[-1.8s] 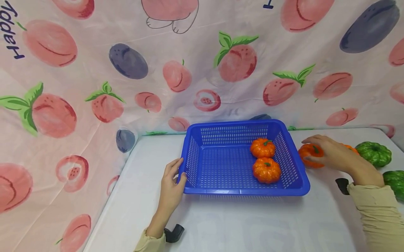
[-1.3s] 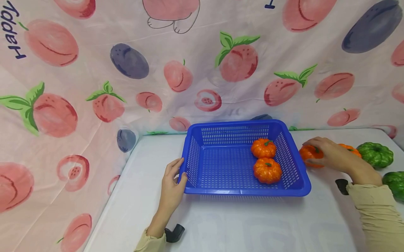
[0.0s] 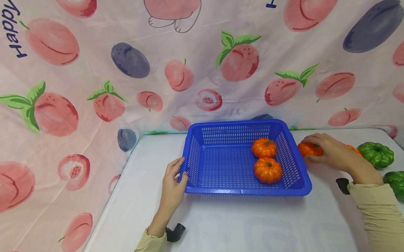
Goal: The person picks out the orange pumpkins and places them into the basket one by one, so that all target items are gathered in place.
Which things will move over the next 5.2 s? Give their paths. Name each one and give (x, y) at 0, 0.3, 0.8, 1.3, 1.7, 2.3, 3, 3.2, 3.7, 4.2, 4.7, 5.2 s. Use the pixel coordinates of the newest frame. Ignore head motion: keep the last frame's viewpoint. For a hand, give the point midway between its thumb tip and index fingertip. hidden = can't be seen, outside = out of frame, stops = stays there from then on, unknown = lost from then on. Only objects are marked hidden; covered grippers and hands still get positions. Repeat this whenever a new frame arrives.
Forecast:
small orange pumpkin: (311, 151) (310, 149) (309, 145) (310, 141) (306, 138) (295, 137) (283, 136) (279, 136) (272, 137) (265, 137) (260, 138) (255, 140)
right hand: (304, 152) (304, 149) (302, 145) (303, 142) (300, 140) (289, 139) (277, 138) (273, 138) (266, 139) (260, 139) (255, 141) (250, 143)

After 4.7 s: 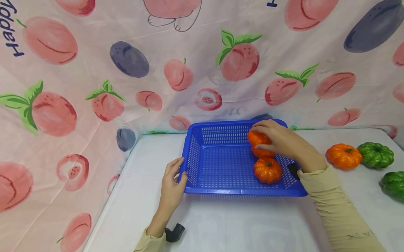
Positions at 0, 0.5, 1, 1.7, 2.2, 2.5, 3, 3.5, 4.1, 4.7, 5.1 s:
small orange pumpkin: (260, 138) (255, 140) (251, 141) (245, 142) (243, 144) (242, 145) (241, 147) stops
right hand: (255, 141) (250, 143) (246, 143) (239, 144) (237, 145) (236, 146) (234, 147) (233, 147) (234, 148) (235, 147) (238, 146)

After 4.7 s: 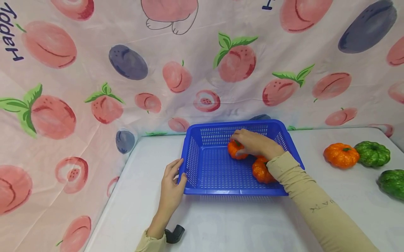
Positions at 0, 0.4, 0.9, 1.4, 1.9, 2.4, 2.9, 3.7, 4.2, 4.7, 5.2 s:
right hand: (234, 148) (236, 146) (241, 144) (247, 143) (256, 141) (267, 139) (279, 140) (297, 142) (305, 144) (313, 148) (319, 150)

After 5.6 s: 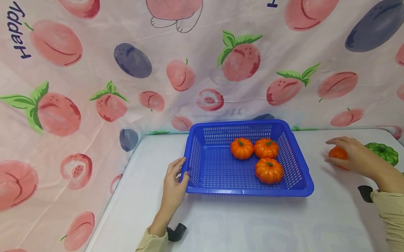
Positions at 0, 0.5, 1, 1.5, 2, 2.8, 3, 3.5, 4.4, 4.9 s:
orange pumpkin: (343, 157) (343, 157) (343, 157) (343, 157) (342, 157) (336, 153) (334, 153) (332, 151) (323, 148) (316, 146)
right hand: (328, 152) (332, 154) (339, 156) (339, 156) (339, 156) (330, 153) (329, 152) (324, 150) (315, 147) (308, 146)

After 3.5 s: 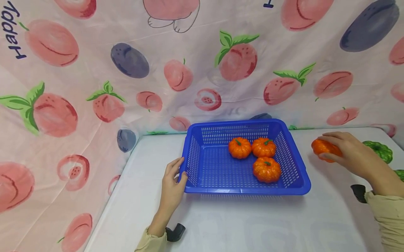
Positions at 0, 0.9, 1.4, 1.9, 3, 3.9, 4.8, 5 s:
orange pumpkin: (328, 149) (319, 146) (313, 144) (303, 142) (279, 142) (263, 144) (249, 148) (247, 149)
right hand: (321, 148) (311, 146) (305, 145) (295, 143) (272, 145) (257, 145) (243, 150) (241, 152)

